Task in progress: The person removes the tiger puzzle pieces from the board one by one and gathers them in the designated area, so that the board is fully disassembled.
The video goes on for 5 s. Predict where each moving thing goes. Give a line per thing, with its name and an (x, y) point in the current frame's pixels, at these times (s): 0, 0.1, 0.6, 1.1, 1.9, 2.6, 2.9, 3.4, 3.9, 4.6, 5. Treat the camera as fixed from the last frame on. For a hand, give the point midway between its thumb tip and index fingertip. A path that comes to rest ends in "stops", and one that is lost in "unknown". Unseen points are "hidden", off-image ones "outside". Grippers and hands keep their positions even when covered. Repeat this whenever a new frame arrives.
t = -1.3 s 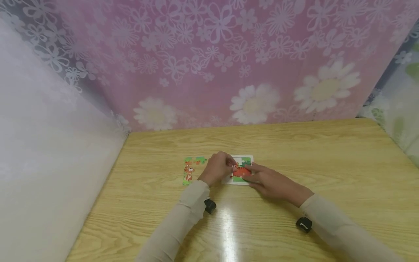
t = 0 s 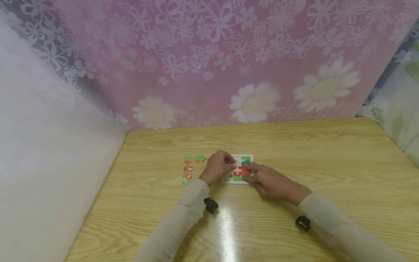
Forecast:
orange tiger-body puzzle piece: (237, 167) (237, 168) (237, 168) (229, 166) (201, 167) stops
left hand: (240, 165) (240, 165) (239, 164) (231, 161) (204, 162) (201, 165) (202, 165) (202, 166) (210, 165) (239, 175) (241, 175)

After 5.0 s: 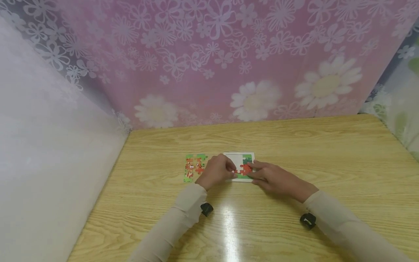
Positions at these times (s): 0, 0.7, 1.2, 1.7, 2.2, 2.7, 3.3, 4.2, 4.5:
orange and green edge puzzle piece: (240, 175) (240, 174) (239, 174) (232, 172) (211, 171) (202, 173) stops
left hand: (241, 173) (241, 173) (240, 171) (232, 168) (212, 168) (202, 171) (200, 173) (204, 170) (220, 164)

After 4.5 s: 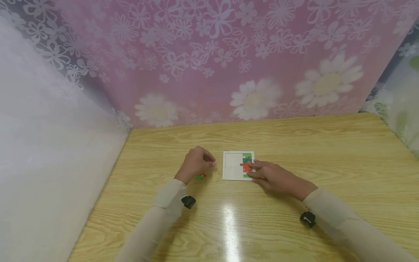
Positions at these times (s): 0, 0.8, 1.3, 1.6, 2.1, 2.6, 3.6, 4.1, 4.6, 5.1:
green and teal corner puzzle piece: (247, 156) (247, 156) (248, 157) (247, 156) (247, 155) (235, 154) (213, 154) stops
left hand: (220, 163) (246, 160) (248, 160) (248, 160) (249, 158) (237, 155) (215, 156) (215, 157) (226, 159) (247, 165)

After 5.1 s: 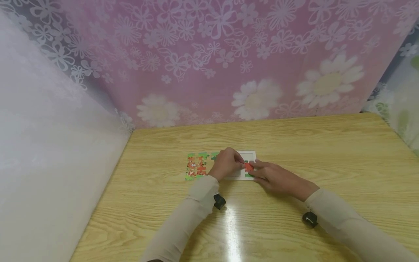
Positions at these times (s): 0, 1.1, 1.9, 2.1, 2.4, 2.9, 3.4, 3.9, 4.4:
orange and dark green puzzle piece: (248, 165) (249, 165) (249, 164) (249, 164) (244, 162) (227, 161) (216, 162) (214, 164) (214, 165)
left hand: (248, 165) (248, 165) (248, 163) (247, 162) (243, 161) (227, 160) (217, 161) (214, 163) (214, 163)

